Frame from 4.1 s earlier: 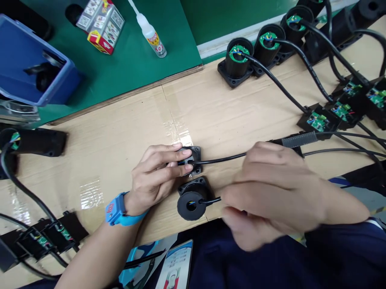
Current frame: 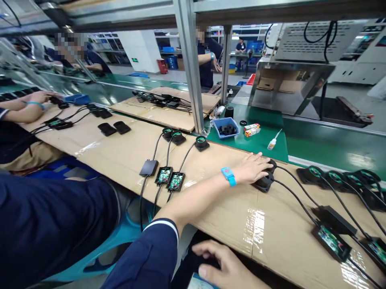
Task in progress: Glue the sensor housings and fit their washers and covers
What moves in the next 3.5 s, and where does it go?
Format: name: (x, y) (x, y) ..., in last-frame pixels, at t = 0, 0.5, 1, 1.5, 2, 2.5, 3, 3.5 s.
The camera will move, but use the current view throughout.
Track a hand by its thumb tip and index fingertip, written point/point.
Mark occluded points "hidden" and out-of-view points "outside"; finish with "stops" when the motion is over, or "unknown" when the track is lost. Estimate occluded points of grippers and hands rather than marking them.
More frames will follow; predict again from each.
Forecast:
open sensor housing with green board and cabled box: (201, 144) (202, 143) (202, 143) (212, 148) (240, 186) (249, 191) stops
open sensor housing with green board and cabled box: (178, 138) (181, 137) (194, 144) (203, 151) (230, 199) (241, 212) (244, 213) (244, 213)
left hand: (266, 169)/(272, 166) (184, 135)/(181, 129) (197, 137)/(194, 135) (208, 142)/(208, 141) (230, 192)/(230, 180) (242, 226)/(247, 189) (233, 172)/(236, 158) (234, 128)/(229, 123)
right hand: (197, 276)/(191, 250) (134, 223)/(142, 212) (193, 221)/(186, 217) (257, 223)/(246, 225) outside outside outside/(379, 256) (299, 163)/(299, 162)

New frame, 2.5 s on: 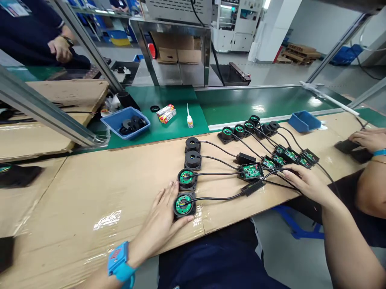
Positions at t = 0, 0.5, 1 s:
left hand: (190, 216)/(178, 181) (151, 176)/(151, 156) (140, 120)/(130, 116)
right hand: (283, 173)/(279, 170) (271, 190)/(267, 170) (211, 132)/(212, 130)

